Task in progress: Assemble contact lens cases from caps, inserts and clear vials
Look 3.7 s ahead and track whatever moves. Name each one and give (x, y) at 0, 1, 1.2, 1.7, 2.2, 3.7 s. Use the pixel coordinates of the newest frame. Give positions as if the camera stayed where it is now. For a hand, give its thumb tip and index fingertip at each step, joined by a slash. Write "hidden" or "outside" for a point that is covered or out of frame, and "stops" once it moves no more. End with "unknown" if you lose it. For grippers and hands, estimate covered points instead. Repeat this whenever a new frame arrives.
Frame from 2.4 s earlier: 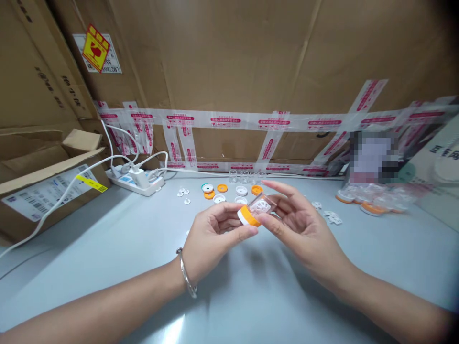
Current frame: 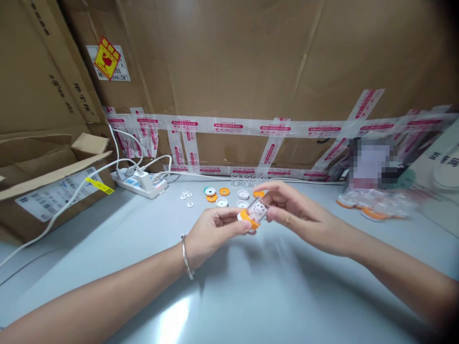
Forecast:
clear vial case with orange and white cap: (252, 215) (256, 226) (256, 219) (260, 219) (238, 192) (240, 200)
left hand: (252, 225)/(258, 218) (251, 231)/(263, 240) (252, 228)/(263, 233) (256, 233)/(269, 224) (233, 199)/(245, 198) (243, 209)/(238, 205)
right hand: (265, 210)/(253, 199) (279, 226)/(253, 231) (283, 223)/(254, 229) (264, 226)/(255, 216) (267, 176)/(256, 188) (249, 209)/(247, 205)

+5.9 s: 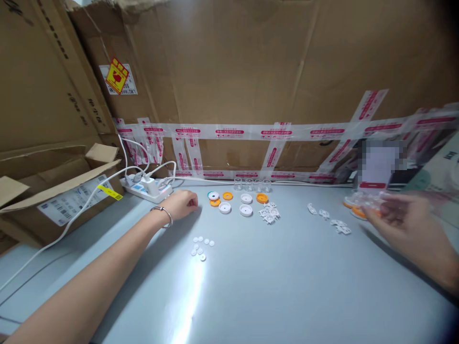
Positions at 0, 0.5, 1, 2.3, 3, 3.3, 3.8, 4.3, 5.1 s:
white round cap: (213, 195) (213, 195) (213, 195) (254, 239) (250, 241) stops
small white washer: (196, 206) (253, 247) (252, 244) hidden hidden hidden hidden hidden hidden
left hand: (195, 206)/(196, 208) (249, 247)/(256, 248) (236, 219)/(239, 221) (243, 237)/(251, 247) (244, 238)/(247, 248) (229, 228)/(233, 233) (185, 230)/(189, 231) (169, 219)/(170, 220) (188, 212)/(189, 215)

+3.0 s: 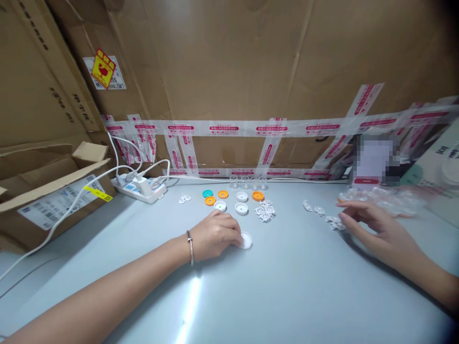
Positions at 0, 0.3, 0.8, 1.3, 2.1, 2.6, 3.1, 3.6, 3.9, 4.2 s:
left hand: (239, 238)/(242, 248) (223, 228)/(227, 233) (178, 230)/(182, 232) (161, 220)/(164, 220) (182, 212)/(182, 215) (246, 232)/(248, 238) (248, 232)/(247, 238) (244, 234)/(244, 239) (241, 234)/(241, 239) (240, 233)/(241, 238)
right hand: (341, 219)/(338, 207) (343, 218)/(341, 211) (254, 248)/(249, 235) (248, 245)/(241, 230) (247, 244)/(241, 230) (253, 238)/(251, 239) (253, 234)/(252, 239) (249, 235)/(249, 240) stops

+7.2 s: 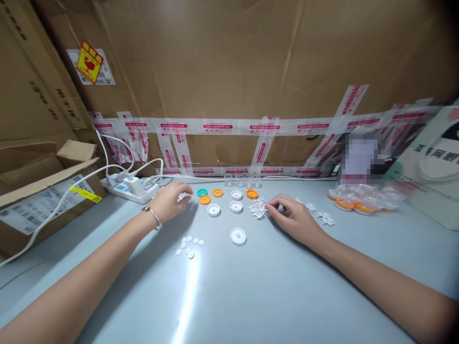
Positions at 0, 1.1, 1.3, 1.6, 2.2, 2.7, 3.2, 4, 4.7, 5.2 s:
small white insert disc: (201, 243) hidden hidden hidden hidden hidden (203, 245) (244, 238) (249, 226) (242, 233)
left hand: (191, 198)/(193, 199) (211, 227)/(217, 232) (228, 230)/(233, 235) (234, 232)/(236, 238) (229, 234)/(237, 236) (223, 230)/(231, 232) (202, 245)/(204, 245) (241, 242)/(247, 241) (237, 240)/(238, 226) (240, 244)/(239, 233)
right hand: (269, 206)/(268, 212) (244, 246)/(235, 227) (243, 243)/(234, 228) (243, 243)/(237, 232) (244, 243)/(238, 232) (243, 244)/(238, 233) (243, 240)/(239, 227) (250, 244)/(244, 242) (253, 228)/(246, 230) (249, 237)/(243, 240)

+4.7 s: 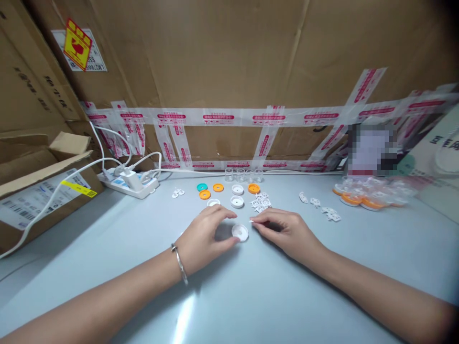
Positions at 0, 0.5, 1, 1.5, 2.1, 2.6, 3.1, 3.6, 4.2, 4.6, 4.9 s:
orange round cap: (254, 188) (254, 188) (254, 188) (254, 188) (254, 188) (254, 188) (254, 188) (254, 188) (252, 176) (247, 196) (251, 206)
small white insert disc: (251, 222) (243, 230) (243, 230) (242, 231) hidden hidden hidden hidden hidden hidden hidden
left hand: (238, 237)/(240, 223) (241, 241)/(240, 229) (240, 241)/(240, 229) (242, 241)/(240, 228) (200, 208)/(201, 209) (207, 210)/(209, 211) (198, 196)/(203, 192) (203, 201)/(205, 201) (204, 199)/(209, 196) (233, 232)/(231, 213) (246, 263)/(233, 226)
right hand: (255, 225)/(248, 226) (252, 234)/(244, 236) (251, 239)/(244, 235) (253, 238)/(242, 237) (261, 215)/(265, 226) (260, 217)/(260, 225) (262, 218)/(261, 226) (266, 192)/(264, 187) (250, 178)/(249, 180) (248, 188)/(242, 195) (252, 201)/(247, 202)

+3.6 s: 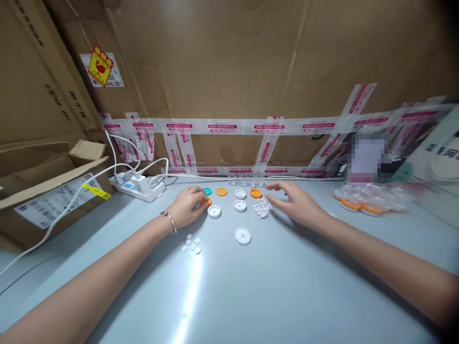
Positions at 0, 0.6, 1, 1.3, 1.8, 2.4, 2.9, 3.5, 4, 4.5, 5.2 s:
orange round cap: (256, 193) (253, 181) (248, 200) (251, 209) (246, 218) (244, 225) (240, 230) (242, 232) stops
left hand: (208, 204)/(209, 204) (209, 202)/(214, 200) (236, 232)/(235, 215) (249, 261)/(236, 228) (245, 245)/(240, 231) (249, 245)/(240, 230) (251, 245)/(238, 231) (248, 244)/(240, 233) (244, 244)/(238, 235) (244, 236)/(246, 229) (244, 236)/(244, 232)
right hand: (266, 196)/(265, 191) (251, 183)/(251, 185) (250, 192)/(244, 198) (253, 203)/(249, 205) (248, 215)/(243, 219) (246, 224)/(245, 230) (241, 228)/(243, 238) (243, 240)/(238, 233) (242, 242)/(239, 223) (246, 244)/(244, 225) (247, 243)/(250, 224)

